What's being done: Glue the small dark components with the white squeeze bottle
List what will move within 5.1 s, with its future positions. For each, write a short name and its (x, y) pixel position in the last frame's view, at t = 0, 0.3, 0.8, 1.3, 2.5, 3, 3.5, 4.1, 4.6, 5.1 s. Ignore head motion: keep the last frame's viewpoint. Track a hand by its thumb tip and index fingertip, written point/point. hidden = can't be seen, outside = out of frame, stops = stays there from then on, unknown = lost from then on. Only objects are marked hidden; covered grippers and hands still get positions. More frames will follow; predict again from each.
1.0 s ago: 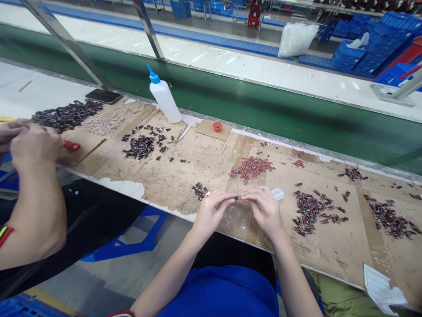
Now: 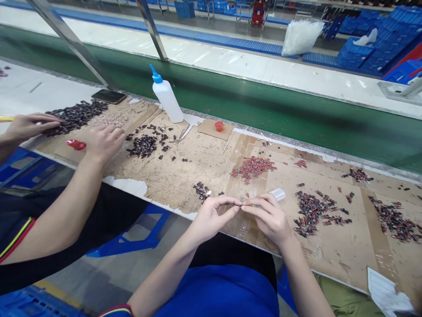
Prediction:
small white squeeze bottle with blue tip: (276, 195) (276, 195) (276, 195) (276, 195) (263, 203) (262, 202) (261, 203) (275, 204) (279, 207) (279, 207)
small dark component: hidden hidden hidden (221, 192) (238, 204) (239, 205) (238, 204) (237, 203) (235, 198) (233, 196)
left hand: (240, 207)/(243, 206) (241, 207)/(246, 206) (245, 210)/(251, 211) (219, 194)/(222, 192) (235, 205)/(238, 201) (236, 205)/(238, 203) (236, 205)/(237, 203) (234, 204)/(239, 204) (231, 198)/(237, 197) (230, 197)/(235, 195)
right hand: (252, 209)/(238, 209) (248, 210)/(243, 208) (250, 211)/(247, 213) (299, 201)/(301, 200) (260, 198)/(259, 206) (261, 198)/(259, 206) (259, 199)/(258, 207) (274, 198)/(282, 199) (243, 196)/(244, 194) (243, 197)/(238, 197)

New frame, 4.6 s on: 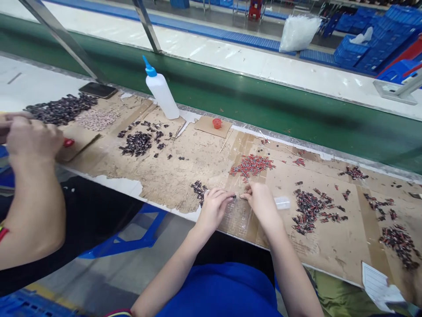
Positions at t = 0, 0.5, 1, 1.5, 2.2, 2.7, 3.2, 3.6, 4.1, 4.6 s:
small white squeeze bottle with blue tip: (280, 203) (280, 203) (280, 203) (280, 203) (280, 203) (280, 203) (285, 205) (298, 213) (278, 208) (263, 205)
small dark component: (234, 196) (232, 195) (237, 196) (238, 199) (253, 204) hidden hidden hidden hidden hidden
small red component: hidden (240, 193) (240, 196) (240, 199) (255, 204) hidden hidden hidden hidden hidden
small dark component: hidden hidden hidden hidden hidden hidden (222, 197) (233, 197) (235, 201) (236, 202)
left hand: (229, 197)/(236, 195) (229, 196)/(234, 194) (234, 199)/(239, 197) (237, 202)/(241, 200) (251, 207)/(256, 205) (210, 199)/(218, 196) (223, 198)/(224, 200) (231, 198)/(238, 199) (236, 206)/(235, 200) (232, 201)/(236, 194)
right hand: (242, 194)/(243, 192) (242, 195)/(237, 195) (241, 196)/(237, 195) (242, 202)/(237, 200) (255, 207)/(250, 204) (287, 209)/(291, 195) (277, 207)/(281, 199) (291, 210)/(289, 205) (274, 205)/(271, 203) (258, 200)/(255, 205)

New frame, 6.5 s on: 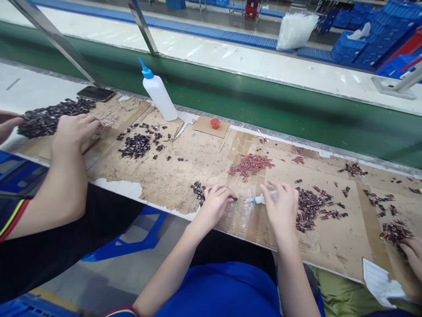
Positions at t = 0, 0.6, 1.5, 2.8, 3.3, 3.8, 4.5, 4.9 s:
small white squeeze bottle with blue tip: (266, 198) (276, 198) (276, 198) hidden hidden (290, 216) (268, 202) (265, 200)
small dark component: (235, 199) (231, 188) (239, 196) hidden hidden hidden hidden hidden
small red component: hidden (238, 183) (242, 196) hidden hidden hidden hidden hidden
left hand: (230, 197)/(235, 199) (226, 191)/(231, 189) (238, 197)/(242, 196) unknown
right hand: (262, 184)/(266, 183) (240, 185)/(237, 184) (244, 198)/(239, 198) (258, 199)/(268, 198) unknown

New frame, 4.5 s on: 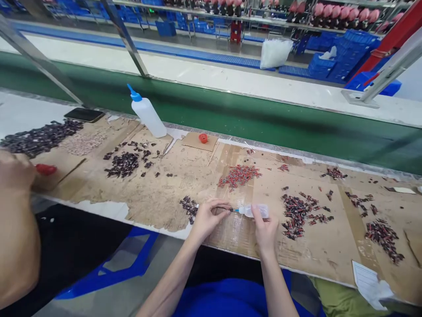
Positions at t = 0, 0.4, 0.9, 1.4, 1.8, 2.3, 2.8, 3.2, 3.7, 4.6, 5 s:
small white squeeze bottle with blue tip: (254, 211) (250, 208) (254, 209) (249, 209) (253, 209) (248, 202) (252, 220) (252, 220) (252, 220) (252, 220) (257, 213)
small dark component: (231, 210) (231, 210) (231, 209) (231, 209) (231, 210) (214, 204) (210, 203) (219, 204) (230, 208) hidden hidden
small red component: hidden hidden hidden hidden hidden hidden (222, 187) (221, 203) (232, 208) hidden hidden
left hand: (229, 212)/(230, 205) (229, 211)/(230, 206) (229, 212)/(230, 208) (229, 212)/(230, 207) (228, 212)/(230, 208) (212, 206)/(217, 203) (208, 206)/(211, 200) (220, 208)/(222, 204) (229, 212)/(233, 208) (194, 198)/(205, 195) (192, 199)/(204, 198)
right hand: (252, 205)/(251, 216) (250, 204)/(249, 214) (253, 204)/(250, 212) (249, 204)/(247, 213) (254, 204)/(252, 212) (246, 191)/(250, 190) (223, 189)/(222, 191) (220, 202)/(221, 204) (230, 209)/(233, 209) (272, 210)/(277, 203) (253, 213)/(259, 208)

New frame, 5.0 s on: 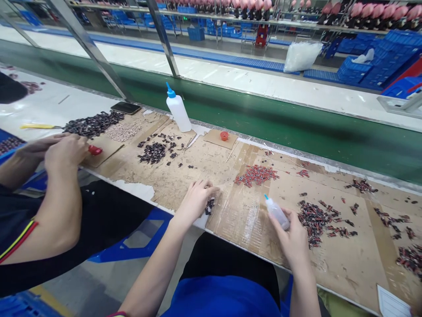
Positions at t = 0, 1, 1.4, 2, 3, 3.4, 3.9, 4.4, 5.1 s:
small white squeeze bottle with blue tip: (277, 213) (264, 212) (264, 212) (263, 212) (284, 214) stops
small dark component: hidden (240, 210) (241, 211) (241, 211) (239, 210) (232, 201) (234, 199) (242, 199) (246, 203)
small red component: hidden hidden hidden hidden hidden hidden (256, 183) (248, 195) (248, 200)
left hand: (210, 192)/(221, 194) (237, 211)/(241, 208) (236, 211)/(240, 210) (236, 210)/(240, 212) (235, 208)/(239, 209) (228, 201)/(234, 201) (231, 200)/(236, 199) (238, 200)/(245, 199) (243, 203)/(247, 202)
right hand: (269, 215)/(275, 211) (260, 208)/(259, 214) (259, 208)/(257, 213) (259, 209)/(258, 214) (249, 185)/(251, 186) (254, 185)/(251, 187) (257, 185)/(252, 185) (251, 195)/(248, 196) (250, 196)/(245, 195)

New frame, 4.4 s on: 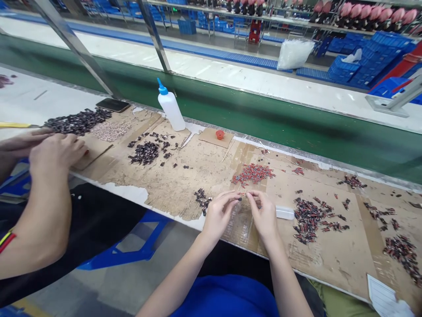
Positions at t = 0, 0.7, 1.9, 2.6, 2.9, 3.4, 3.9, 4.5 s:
small dark component: (239, 198) (244, 202) (246, 205) (253, 208) (253, 209) (254, 211) (248, 208) (236, 204)
small red component: (246, 195) (246, 200) (248, 204) (255, 208) (256, 209) (256, 210) (268, 208) (322, 168)
left hand: (236, 200)/(242, 198) (241, 203)/(244, 202) (245, 208)/(247, 205) (249, 213)/(254, 210) (250, 213)/(255, 210) (250, 214)/(257, 212) (248, 211)/(248, 209) (236, 207)/(235, 203)
right hand: (248, 194)/(245, 195) (248, 195)/(243, 195) (249, 208)/(245, 207) (252, 211)/(254, 208) (253, 213)/(254, 208) (254, 214)/(254, 210) (274, 209)/(270, 207) (319, 168)/(319, 168)

